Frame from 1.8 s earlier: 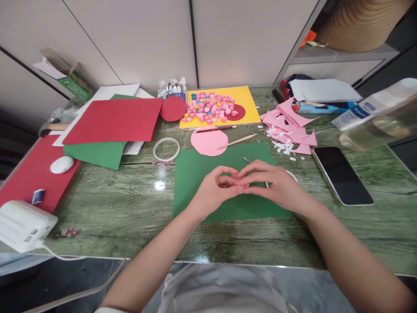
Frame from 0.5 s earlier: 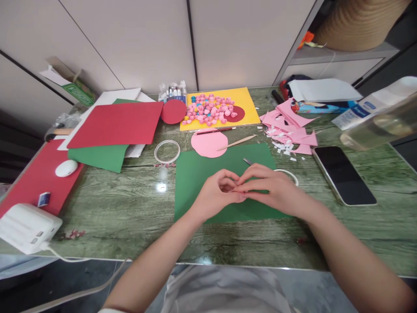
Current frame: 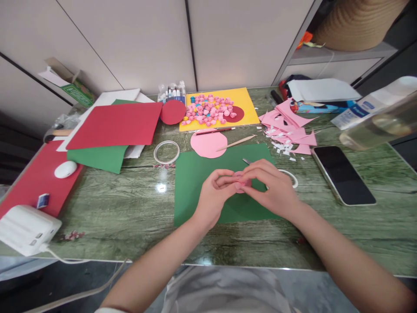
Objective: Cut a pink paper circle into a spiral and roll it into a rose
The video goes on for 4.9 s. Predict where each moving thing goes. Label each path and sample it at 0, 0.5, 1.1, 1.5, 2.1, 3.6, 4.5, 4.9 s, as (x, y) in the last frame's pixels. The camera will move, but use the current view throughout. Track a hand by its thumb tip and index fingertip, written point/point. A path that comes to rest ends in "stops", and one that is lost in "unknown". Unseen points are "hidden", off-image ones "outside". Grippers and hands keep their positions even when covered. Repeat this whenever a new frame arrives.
rolled pink paper spiral: (240, 182) (239, 184) (238, 183) (240, 192) (237, 184) (236, 192) stops
left hand: (243, 184)/(234, 176) (242, 185)/(235, 176) (241, 184)/(234, 173) (244, 196)/(242, 179) (241, 185)/(235, 173) (241, 191)/(237, 177) stops
right hand: (240, 184)/(241, 184) (242, 185)/(238, 184) (241, 184)/(238, 183) (242, 195)/(239, 195) (240, 187)/(240, 183) (242, 192)/(239, 189) stops

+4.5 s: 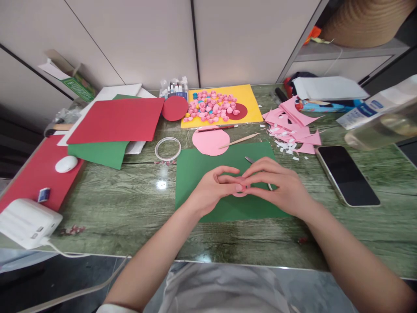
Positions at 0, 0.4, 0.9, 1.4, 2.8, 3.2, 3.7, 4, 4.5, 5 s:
left hand: (243, 185)/(238, 173) (244, 187)/(238, 172) (243, 186)/(236, 170) (244, 191)/(240, 171) (244, 186)/(238, 172) (245, 200)/(242, 180) (244, 185)/(237, 171) (245, 195)/(241, 177) (244, 184)/(237, 171) (245, 193)/(239, 177)
right hand: (246, 189)/(242, 186) (244, 189)/(240, 186) (244, 187)/(241, 184) (244, 191)/(239, 189) (244, 187)/(243, 185) (243, 198)/(240, 196) (243, 187)/(243, 183) (245, 194)/(240, 192) (241, 187)/(242, 184) (243, 193)/(239, 190)

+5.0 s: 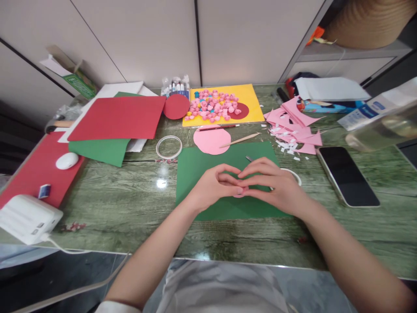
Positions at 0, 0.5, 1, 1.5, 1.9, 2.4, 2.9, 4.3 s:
rolled pink paper spiral: (240, 192) (242, 183) (241, 198) (242, 187) (241, 199) (243, 184) (243, 195) (243, 188)
left hand: (245, 192)/(240, 176) (244, 181)/(236, 169) (246, 196)/(242, 179) (245, 184)/(237, 170) (247, 199)/(243, 179) (245, 181)/(237, 170) (247, 195)/(242, 176) (246, 189)/(243, 169)
right hand: (244, 191)/(240, 189) (242, 182)/(240, 179) (244, 194)/(239, 192) (243, 186)/(243, 183) (245, 197)/(243, 194) (243, 182)/(242, 179) (245, 194)/(243, 191) (244, 190)/(239, 187)

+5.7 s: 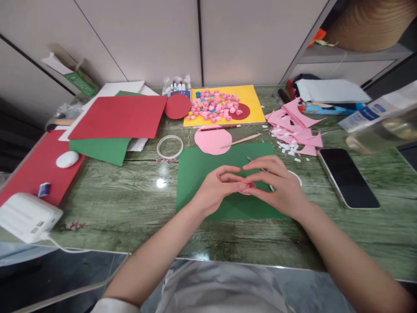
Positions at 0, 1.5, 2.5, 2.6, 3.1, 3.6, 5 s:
rolled pink paper spiral: (246, 189) (244, 191) (245, 190) (245, 189) (242, 201) (244, 187) (242, 200)
left hand: (248, 185)/(241, 172) (246, 188)/(241, 172) (247, 186)/(242, 172) (247, 184)/(241, 171) (248, 200)/(244, 181) (246, 183)/(239, 171) (249, 198)/(245, 180)
right hand: (245, 187)/(246, 185) (245, 188)/(242, 187) (245, 188)/(243, 185) (244, 185)/(243, 183) (246, 198)/(242, 195) (244, 184)/(244, 183) (246, 197)/(241, 195)

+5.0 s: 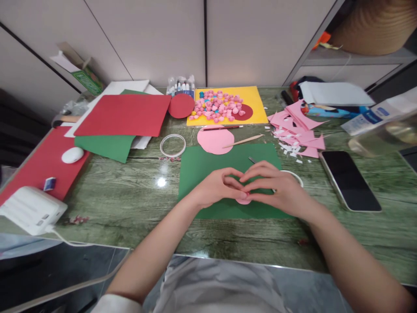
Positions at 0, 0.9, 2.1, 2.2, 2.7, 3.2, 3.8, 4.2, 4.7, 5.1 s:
rolled pink paper spiral: (244, 199) (244, 196) (244, 182) (245, 182) (245, 198) (244, 184) (245, 191) (245, 185) (243, 195) (244, 184)
left hand: (251, 197)/(246, 179) (249, 194)/(245, 177) (244, 178)/(238, 169) (244, 178)/(238, 169) (249, 194)/(245, 178) (246, 179)/(239, 170) (248, 189)/(242, 174) (247, 182)/(240, 171) (249, 194)/(243, 178) (247, 182)/(240, 171)
right hand: (247, 196)/(243, 194) (247, 194)/(243, 192) (245, 181)/(242, 177) (246, 182)/(242, 177) (247, 194)/(244, 192) (246, 182)/(245, 179) (247, 189)/(244, 187) (247, 184)/(244, 182) (247, 193)/(243, 191) (247, 184)/(243, 182)

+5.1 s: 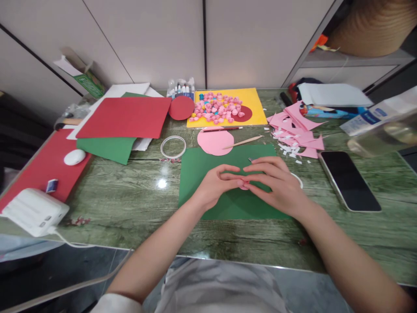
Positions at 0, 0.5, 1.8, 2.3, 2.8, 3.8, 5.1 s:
rolled pink paper spiral: (244, 185) (243, 193) (247, 186) (246, 188) (246, 185) (253, 181) (254, 182)
left hand: (247, 183)/(240, 172) (247, 192)/(243, 178) (246, 186)/(241, 173) (246, 188)/(248, 183) (247, 187)/(248, 183) (252, 186)/(254, 181) (253, 190)/(255, 184)
right hand: (247, 185)/(243, 182) (249, 193)/(245, 190) (249, 187)/(247, 185) (249, 187)/(247, 185) (250, 185)/(246, 184) (259, 181)/(256, 177) (259, 182)/(255, 178)

